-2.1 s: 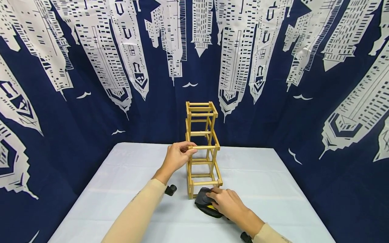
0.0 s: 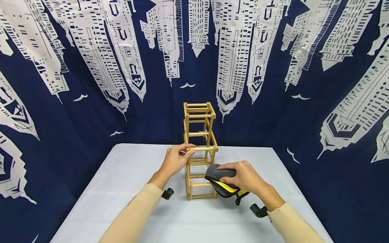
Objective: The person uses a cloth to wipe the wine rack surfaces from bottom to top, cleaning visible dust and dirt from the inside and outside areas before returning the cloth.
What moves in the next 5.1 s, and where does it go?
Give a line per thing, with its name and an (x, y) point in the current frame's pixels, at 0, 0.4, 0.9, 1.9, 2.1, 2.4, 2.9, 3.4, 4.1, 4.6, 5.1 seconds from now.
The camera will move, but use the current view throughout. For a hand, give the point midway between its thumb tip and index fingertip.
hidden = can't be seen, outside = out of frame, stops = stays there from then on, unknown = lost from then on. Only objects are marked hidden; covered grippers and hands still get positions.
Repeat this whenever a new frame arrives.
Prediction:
gray and yellow cleaning cloth: (224, 182) (204, 175) (196, 182) (194, 167) (195, 172) (196, 172) (206, 169) (219, 163) (216, 170) (217, 165) (224, 161)
left hand: (200, 148) (197, 146) (196, 147) (196, 147) (196, 147) (196, 147) (196, 147) (196, 148) (196, 149) (196, 147) (192, 159)
right hand: (222, 174) (204, 168) (193, 176) (196, 164) (195, 167) (197, 167) (210, 165) (222, 161) (220, 166) (222, 160) (228, 157)

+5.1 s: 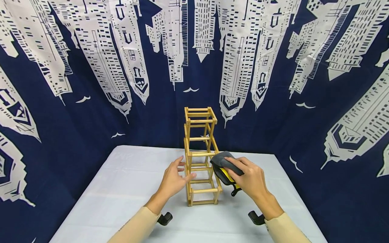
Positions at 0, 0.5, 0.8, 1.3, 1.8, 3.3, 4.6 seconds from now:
gray and yellow cleaning cloth: (226, 168) (219, 158) (209, 158) (199, 162) (202, 162) (202, 158) (197, 159)
left hand: (194, 164) (194, 177) stops
right hand: (231, 164) (223, 155) (211, 156) (197, 157) (202, 157) (201, 148) (194, 149)

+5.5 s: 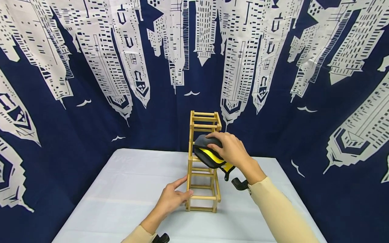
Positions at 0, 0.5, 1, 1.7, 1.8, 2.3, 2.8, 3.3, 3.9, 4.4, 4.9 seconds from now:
gray and yellow cleaning cloth: (210, 152) (220, 153) (218, 154) (220, 157) (220, 155) (221, 159) (219, 145) (210, 130) (204, 128) (201, 138) (202, 147)
right hand: (211, 142) (220, 146) (216, 153) (222, 151) (221, 149) (222, 152) (223, 141) (215, 129) (210, 129) (206, 140) (205, 145)

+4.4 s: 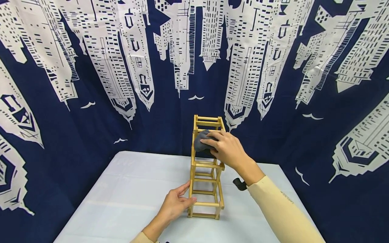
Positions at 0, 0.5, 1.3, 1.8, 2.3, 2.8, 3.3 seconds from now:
gray and yellow cleaning cloth: (205, 143) (206, 152) (217, 151) (228, 166) (243, 171) (252, 196) (249, 204)
right hand: (210, 145) (209, 149) (220, 148) (229, 159) (245, 163) (250, 190) (248, 196)

